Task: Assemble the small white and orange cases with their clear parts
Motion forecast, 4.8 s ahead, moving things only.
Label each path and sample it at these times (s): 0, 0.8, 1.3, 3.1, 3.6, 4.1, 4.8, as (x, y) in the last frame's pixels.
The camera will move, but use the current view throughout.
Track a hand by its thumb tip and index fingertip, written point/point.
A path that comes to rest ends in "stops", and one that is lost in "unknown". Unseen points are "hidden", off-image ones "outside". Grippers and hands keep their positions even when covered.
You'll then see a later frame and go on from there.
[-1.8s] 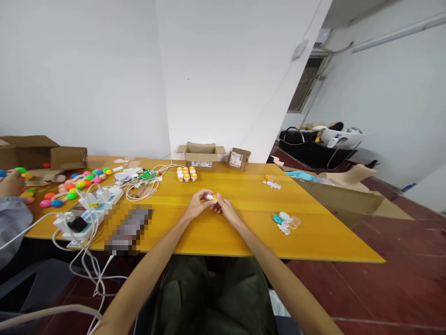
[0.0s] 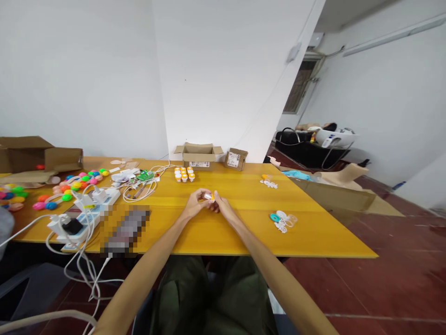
small white and orange case: (209, 196) (204, 195) (209, 173) (198, 170) stops
bunch of orange, white and clear case parts: (268, 181) (268, 181) (268, 181) hidden (263, 178) (254, 181) hidden
left hand: (214, 202)/(210, 195) (210, 198)/(204, 188) (205, 201)/(201, 189) (208, 208)/(212, 197) (209, 207)/(212, 197) (209, 205)/(212, 197) (204, 194)/(203, 190)
right hand: (211, 189)/(207, 206) (201, 186)/(203, 197) (202, 177)/(206, 175) (258, 172)/(265, 172) (259, 177)/(260, 178) (252, 181)/(250, 180) (203, 199)/(198, 195)

